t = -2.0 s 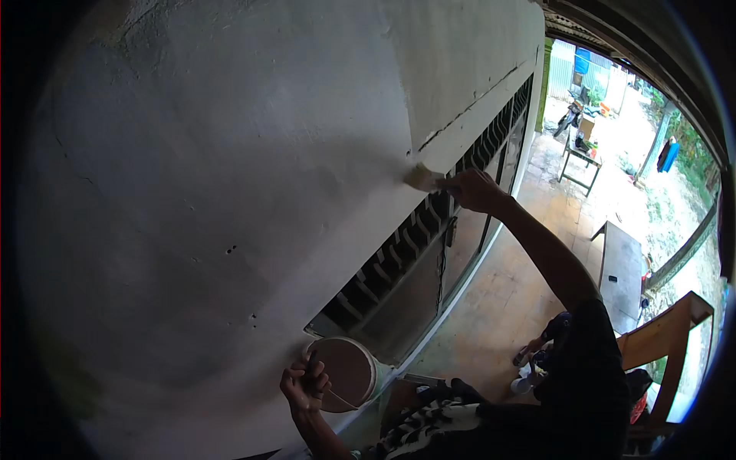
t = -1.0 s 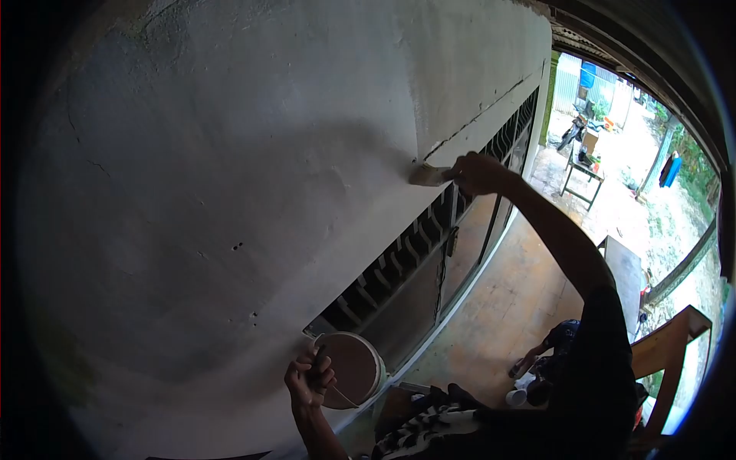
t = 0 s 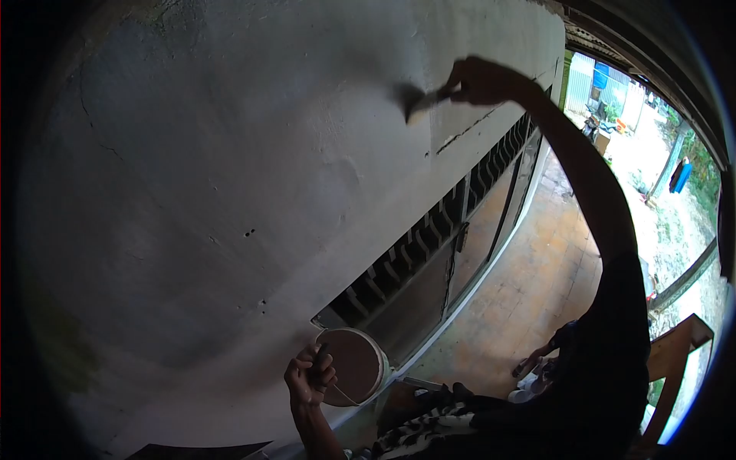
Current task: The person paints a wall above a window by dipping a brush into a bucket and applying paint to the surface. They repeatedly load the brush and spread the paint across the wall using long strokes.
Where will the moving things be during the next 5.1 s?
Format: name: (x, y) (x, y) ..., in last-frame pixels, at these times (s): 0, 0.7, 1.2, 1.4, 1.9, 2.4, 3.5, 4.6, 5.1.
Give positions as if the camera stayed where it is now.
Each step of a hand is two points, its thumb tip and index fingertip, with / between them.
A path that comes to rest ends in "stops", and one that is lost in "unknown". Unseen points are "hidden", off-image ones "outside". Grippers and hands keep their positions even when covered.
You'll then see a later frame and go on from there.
wide paintbrush: (428, 101) (432, 261) (338, 368) (331, 370) (311, 380) (309, 391) (308, 419) (345, 363) (352, 361)
small white paint bucket: (350, 366) (355, 369) (365, 383) (361, 393) (320, 411) (316, 425) (323, 406) (356, 409) (387, 375)
left hand: (307, 361)/(318, 353) (319, 362)/(328, 358) (350, 382)/(352, 374) (345, 391)/(348, 388) (329, 408)/(333, 399) (327, 420)/(316, 411) (300, 417)/(304, 416) (357, 421)/(368, 417) (346, 373)/(374, 369)
right hand: (452, 94)/(445, 86) (448, 278)/(444, 264) (354, 384)/(347, 389) (345, 388)/(337, 393) (325, 395)/(318, 396) (326, 405)/(318, 405) (316, 369)/(318, 382) (349, 385)/(350, 392) (366, 380)/(359, 389)

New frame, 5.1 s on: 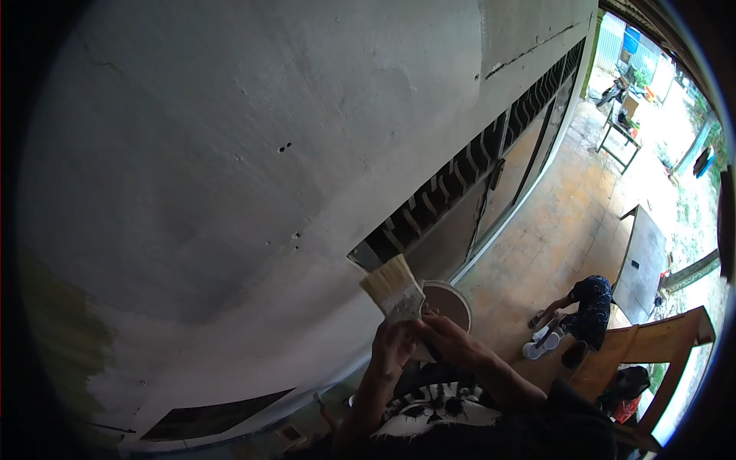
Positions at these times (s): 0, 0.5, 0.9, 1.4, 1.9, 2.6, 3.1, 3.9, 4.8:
wide paintbrush: (401, 300) (468, 254) (431, 154) (441, 187) (452, 192) (433, 165) (424, 184) (393, 209) (398, 234)
small white paint bucket: (438, 315) (425, 301) (409, 293) (407, 295) (403, 292) (403, 311) (388, 326) (375, 330) (368, 343)
left hand: (394, 313)/(422, 308) (402, 302)/(413, 302) (389, 297)/(394, 302) (384, 302)/(386, 302) (380, 298)/(385, 296) (381, 316)/(386, 310) (367, 328)/(371, 321) (358, 335)/(361, 327) (354, 345)/(356, 334)
right hand: (418, 321)/(408, 333) (482, 267)/(473, 286) (446, 163)/(446, 187) (456, 197)/(462, 216) (462, 201)/(467, 221) (445, 173)/(450, 196) (433, 209)/(427, 204) (404, 226)/(406, 232) (408, 251)/(409, 252)

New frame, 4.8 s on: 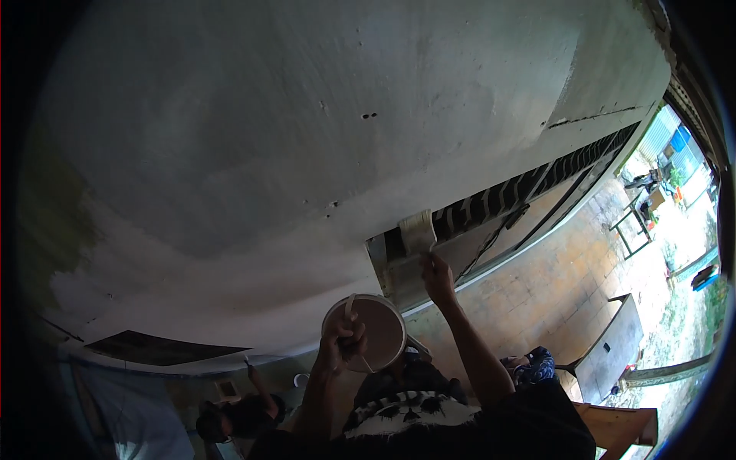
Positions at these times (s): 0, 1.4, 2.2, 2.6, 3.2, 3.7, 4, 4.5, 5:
wide paintbrush: (420, 238) (329, 331) (336, 331) (339, 331) (351, 338) (357, 278) (342, 255) (354, 285) (335, 232)
small white paint bucket: (363, 332) (303, 349) (306, 343) (303, 345) (297, 337) (293, 333) (291, 334) (288, 335) (286, 340)
left hand: (349, 330)/(354, 319) (277, 329)/(298, 314) (281, 320)/(302, 307) (278, 324)/(296, 313) (273, 325)/(288, 314) (259, 325)/(276, 313) (258, 326)/(275, 314) (257, 328)/(272, 315) (252, 332)/(267, 316)
right hand: (424, 257)/(423, 258) (349, 339)/(345, 333) (321, 321)/(311, 308) (363, 334)/(363, 332) (376, 358)/(371, 342) (363, 301)/(358, 307) (349, 278)/(348, 284) (358, 300)/(358, 307) (341, 276)/(333, 272)

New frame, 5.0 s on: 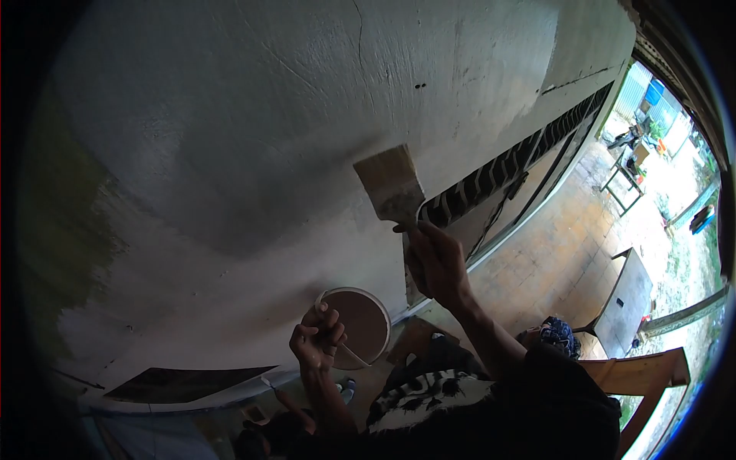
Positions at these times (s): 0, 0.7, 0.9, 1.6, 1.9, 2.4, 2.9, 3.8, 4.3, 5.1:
wide paintbrush: (397, 198) (397, 224) (401, 272) (391, 238) (381, 250) (367, 203) (388, 263) (401, 232) (405, 267) (411, 241)
small white paint bucket: (351, 328) (354, 327) (355, 327) (354, 326) (350, 327) (346, 333) (344, 341) (350, 335) (354, 331) (359, 326)
right hand: (411, 239)/(399, 239) (403, 253)/(399, 252) (407, 286)/(404, 286) (403, 260)/(400, 273) (392, 266)/(389, 270) (388, 238)/(374, 247) (394, 277)/(389, 283) (415, 248)/(406, 257) (415, 286)/(416, 280) (425, 267)/(424, 266)

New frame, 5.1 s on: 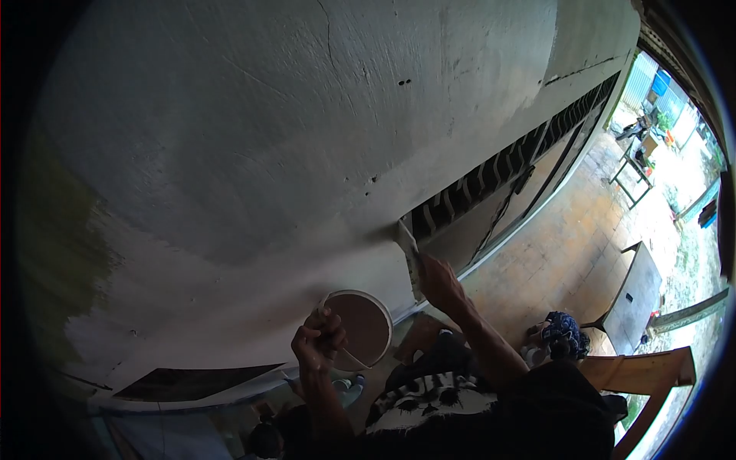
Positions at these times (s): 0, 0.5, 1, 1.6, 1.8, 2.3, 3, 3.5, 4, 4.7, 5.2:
wide paintbrush: (408, 243) (409, 270) (404, 214) (397, 232) (416, 211) (395, 253) (395, 285) (357, 229) (452, 279) (501, 268) (489, 252)
small white paint bucket: (353, 330) (353, 329) (358, 334) (358, 336) (357, 336) (357, 338) (359, 340) (356, 340) (386, 332) (468, 281) (481, 264)
left hand: (315, 332)/(326, 314) (316, 331)/(326, 313) (320, 335)/(332, 318) (320, 338)/(331, 320) (317, 338)/(330, 320) (318, 338)/(331, 321) (321, 340)/(333, 323) (322, 340)/(334, 323) (361, 325)/(371, 311) (443, 262)/(457, 251) (463, 238)/(475, 231)
right hand: (422, 269)/(422, 268) (421, 290)/(421, 276) (419, 258)/(420, 233) (418, 262)/(420, 263) (427, 242)/(412, 256) (404, 267)/(397, 277) (397, 296)/(394, 303) (377, 271)/(371, 273) (462, 297)/(461, 295) (528, 268)/(532, 258) (504, 247)/(509, 248)

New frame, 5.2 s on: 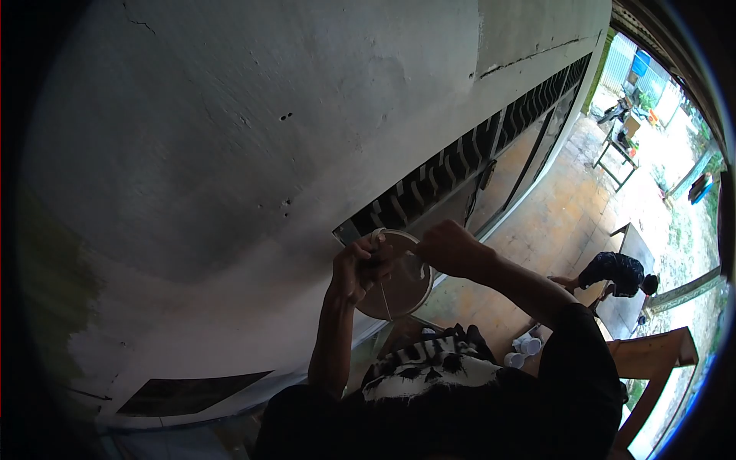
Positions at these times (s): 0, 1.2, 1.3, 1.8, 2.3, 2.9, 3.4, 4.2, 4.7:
wide paintbrush: (412, 260) hidden hidden (425, 264) (420, 285) (419, 281) (432, 286) (463, 173) (486, 105)
small white paint bucket: (389, 275) (384, 271) (385, 271) (386, 274) (376, 287) (372, 288) (386, 277) (410, 257) (406, 254)
left hand: (366, 251)/(382, 242) (363, 242)/(380, 235) (365, 243)/(381, 235) (374, 249)/(383, 243) (369, 270)/(370, 263) (366, 273)/(368, 266) (368, 260)/(375, 256) (376, 243)/(387, 241) (372, 243)/(381, 238)
right hand: (428, 254)/(433, 254) (388, 259)/(375, 252) (406, 260)/(396, 253) (460, 266)/(451, 262) (455, 284)/(443, 279) (450, 288)/(442, 281) (459, 288)/(455, 280) (479, 191)/(479, 187) (495, 121)/(495, 121)

